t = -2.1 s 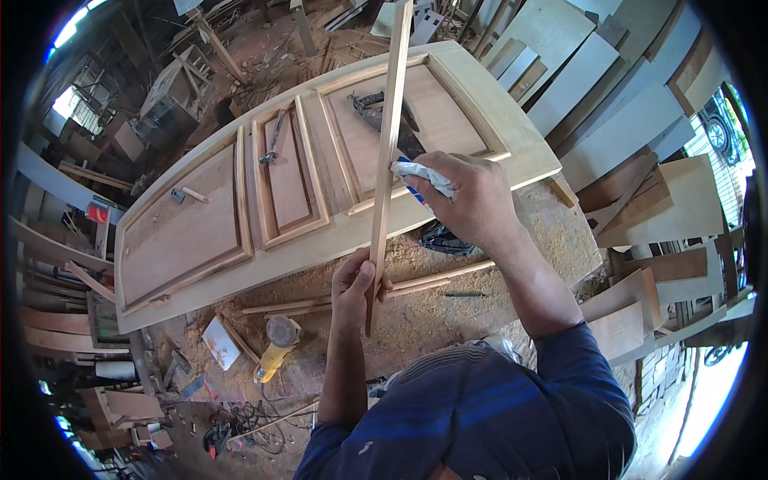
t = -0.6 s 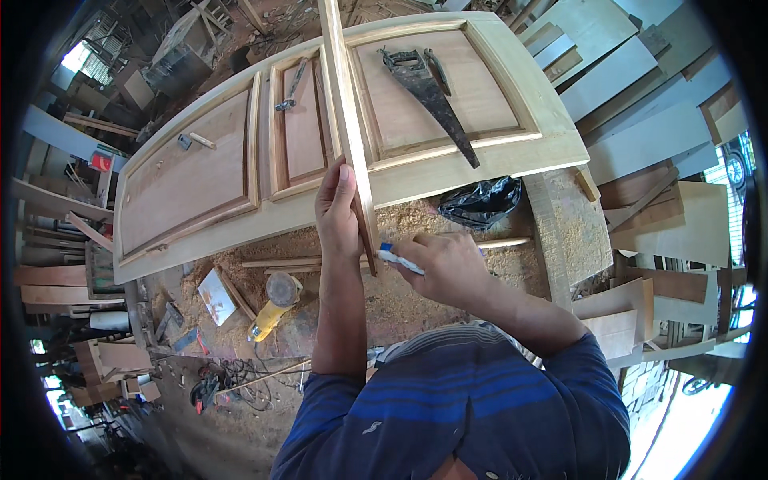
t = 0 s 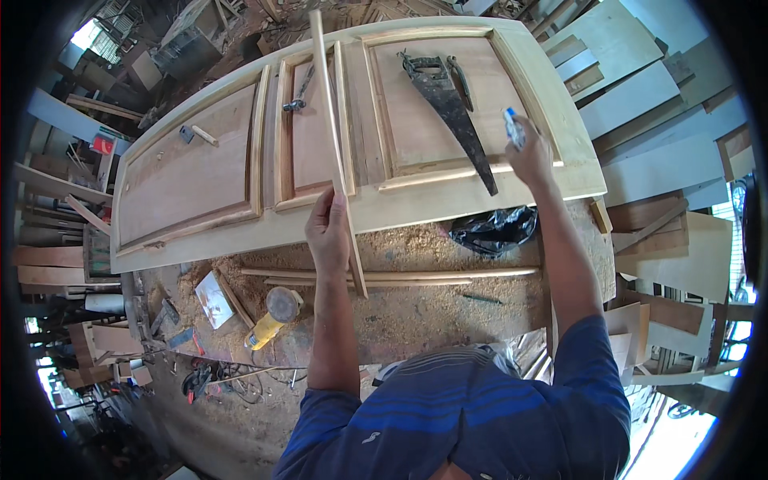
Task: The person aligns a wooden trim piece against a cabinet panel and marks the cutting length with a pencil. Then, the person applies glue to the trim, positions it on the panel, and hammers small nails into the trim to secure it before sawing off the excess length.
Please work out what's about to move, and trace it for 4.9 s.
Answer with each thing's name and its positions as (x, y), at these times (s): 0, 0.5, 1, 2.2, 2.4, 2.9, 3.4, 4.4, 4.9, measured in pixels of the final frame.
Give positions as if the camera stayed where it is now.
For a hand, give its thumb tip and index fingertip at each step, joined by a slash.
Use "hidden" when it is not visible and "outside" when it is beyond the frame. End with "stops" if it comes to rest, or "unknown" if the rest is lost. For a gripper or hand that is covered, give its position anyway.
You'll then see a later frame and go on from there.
long wooden trim strip: (335, 150) (352, 136) (354, 114) (372, 104) (372, 105) stops
left hand: (337, 197)/(334, 184) (357, 156)/(349, 156) (364, 149)/(350, 147) (378, 123)/(367, 117) (380, 125)/(369, 118) (378, 122)/(367, 115) (377, 125)/(366, 115) (380, 124)/(370, 119) (375, 136)/(361, 121)
right hand: (510, 141)/(513, 118) (498, 136)/(511, 114) (514, 142)/(525, 130) (508, 146)/(517, 138) (508, 147)/(517, 139) (507, 145)/(516, 135) (506, 144)/(516, 134) (506, 141)/(515, 134) (500, 246)/(500, 244)

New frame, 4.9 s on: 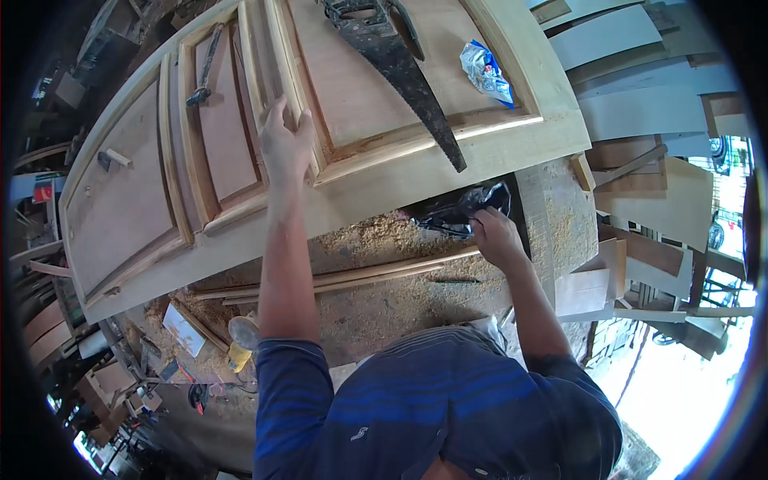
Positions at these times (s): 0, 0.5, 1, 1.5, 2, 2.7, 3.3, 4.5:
dark metal pincers: (406, 26) (406, 26) (406, 26) (406, 26) (406, 26) (406, 26) (406, 26) outside
bunch of small nails: hidden hidden hidden hidden hidden (456, 195) (421, 171) (428, 168)
small steel nail: hidden hidden hidden hidden hidden hidden (398, 189) (390, 167)
left hand: (302, 111)/(281, 96) (365, 273)/(362, 263) (380, 284)/(377, 276) (389, 276)/(386, 263) (388, 276)/(387, 262) (401, 258)/(400, 246) (401, 199)/(396, 188) (395, 169)/(393, 160)
right hand: (474, 222)/(473, 218) (462, 220)/(454, 207) (475, 212)/(468, 199) (482, 222)/(476, 209) (481, 221)/(483, 214) (461, 201)/(462, 188) (435, 166)/(432, 158) (505, 19)/(509, 27)

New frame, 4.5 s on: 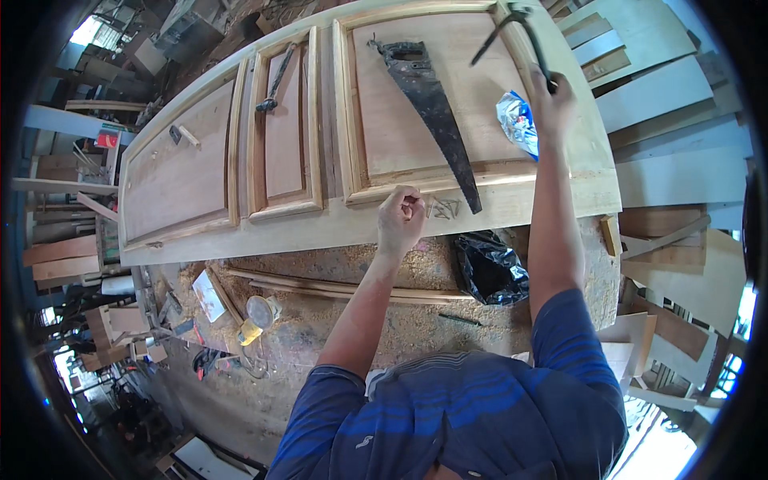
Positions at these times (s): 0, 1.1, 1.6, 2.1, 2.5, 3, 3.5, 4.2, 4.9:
dark metal pincers: (518, 38) (436, 363) (436, 348) (440, 320) (441, 304) (462, 300) (466, 295) (446, 313) (442, 329)
small steel nail: (415, 199) (409, 305) (402, 303) (425, 295) (420, 275) (405, 193) (401, 203) (394, 219) (394, 219)
small steel nail: hidden hidden hidden hidden hidden hidden (451, 204) (417, 308) (411, 330)
left hand: (420, 202)/(419, 194) (395, 306)/(399, 288) (396, 305)/(397, 293) (421, 298)/(422, 289) (418, 276)/(420, 269) (419, 211)/(416, 201) (445, 204)/(444, 198) (406, 269)/(417, 263) (413, 291)/(420, 281)
right hand: (533, 67)/(542, 75) (440, 371)/(438, 355) (438, 362)/(452, 341) (422, 340)/(443, 349) (428, 325)/(443, 334) (445, 321)/(457, 334) (451, 315)/(453, 327) (440, 331)/(444, 319) (442, 343)/(447, 327)

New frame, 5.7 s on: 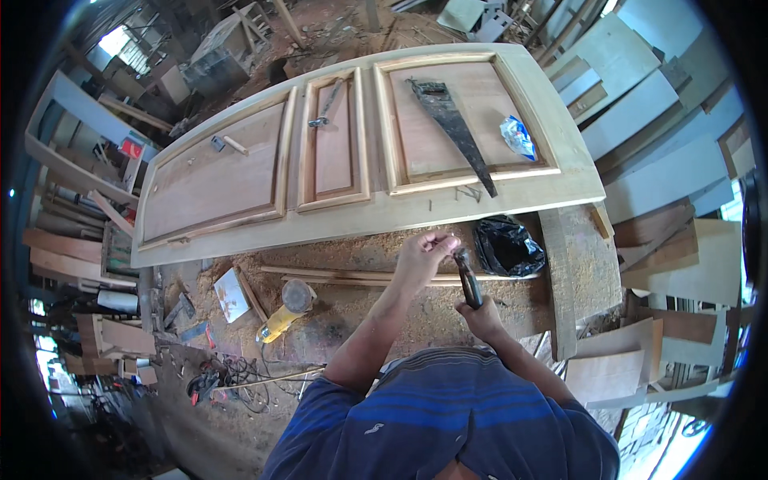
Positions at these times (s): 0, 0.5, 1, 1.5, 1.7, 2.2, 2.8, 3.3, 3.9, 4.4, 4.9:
dark metal pincers: (468, 278) (481, 280) (488, 274) (485, 269) (486, 272) (474, 264) (472, 274) (455, 296) (449, 294) (457, 295) (462, 290)
small steel nail: (456, 245) (418, 200) stops
small steel nail: hidden hidden hidden hidden (456, 186) (456, 217) (455, 238) (442, 265) (433, 264) (439, 265) (444, 258)
left hand: (452, 242)/(454, 240) (420, 203)/(415, 199) (455, 196)/(451, 196) (454, 199)/(452, 195) (457, 192)/(454, 190) (453, 218)/(453, 210) (452, 239)/(453, 230) (439, 261)/(438, 251) (433, 261)/(429, 249) (438, 261)/(434, 252) (441, 254)/(437, 245)
right hand: (454, 305)/(468, 317) (468, 305)/(479, 319) (475, 298)/(482, 312) (480, 286)/(481, 306) (479, 290)/(478, 306) (474, 286)/(475, 271) (473, 295)/(472, 296) (449, 316)/(462, 327) (448, 319)/(460, 326) (458, 321)/(469, 328) (458, 316)/(471, 325)

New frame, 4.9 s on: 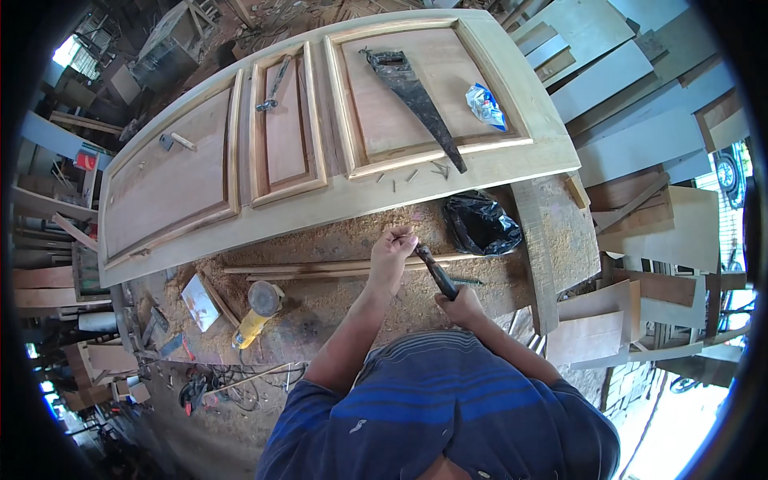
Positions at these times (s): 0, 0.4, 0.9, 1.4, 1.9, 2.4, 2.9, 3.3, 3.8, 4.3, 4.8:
dark metal pincers: (437, 271) (436, 267) (443, 262) (444, 264) (443, 263) (477, 250) stops
ball-peen hammer: (274, 90) (274, 90) (274, 90) (274, 90) (274, 90) (274, 90) (274, 90) (280, 88) (391, 87) (402, 110) (390, 83)
small steel nail: (415, 241) (417, 233) (424, 226) (423, 227) (431, 240) (364, 215) (333, 175) (347, 180) (329, 128) (331, 90) (332, 88)
left hand: (411, 237)/(406, 228) (415, 233)/(407, 223) (419, 228)/(412, 210) (420, 229)/(413, 212) (434, 238)/(421, 226) (363, 216)/(357, 205) (333, 178)/(331, 171) (351, 181)/(341, 174) (329, 127)/(325, 126) (332, 88)/(328, 87) (334, 87)/(331, 86)
right hand: (435, 299)/(450, 306) (428, 295)/(445, 305) (441, 285)/(432, 274) (442, 279)/(451, 292) (439, 275)/(446, 291) (480, 266)/(495, 255) (350, 110)/(350, 109) (285, 79)/(278, 76) (388, 102)/(393, 109) (398, 125)/(397, 126) (393, 107)/(394, 96)

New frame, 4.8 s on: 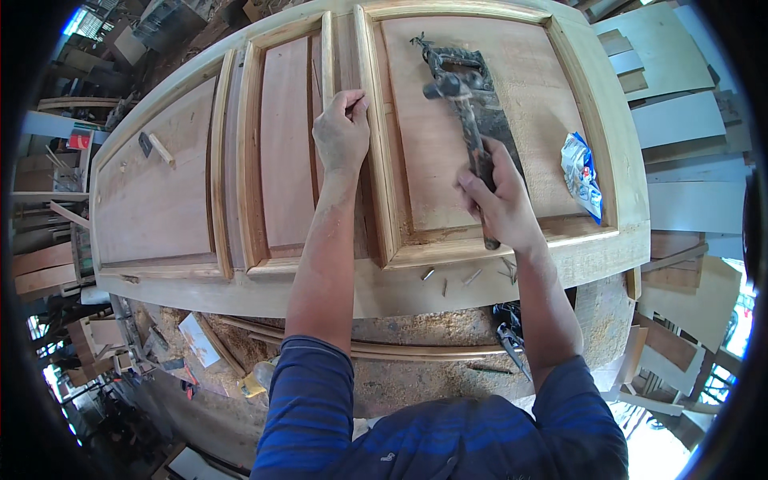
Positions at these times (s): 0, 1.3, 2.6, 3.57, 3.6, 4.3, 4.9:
ball-peen hammer: (469, 130) (396, 90) (410, 89) (425, 99) (427, 99) (425, 96) (394, 92)
left hand: (364, 96)/(360, 93) (368, 100)/(351, 80) (368, 101)/(353, 81) (387, 125)/(359, 125) (388, 126)/(360, 124) (381, 123)/(359, 124) (384, 122)/(365, 127)
right hand: (464, 169)/(466, 140) (429, 124)/(418, 86) (437, 126)/(435, 93) (429, 137)/(437, 105) (429, 137)/(437, 104) (428, 142)/(438, 105) (440, 129)/(425, 90)

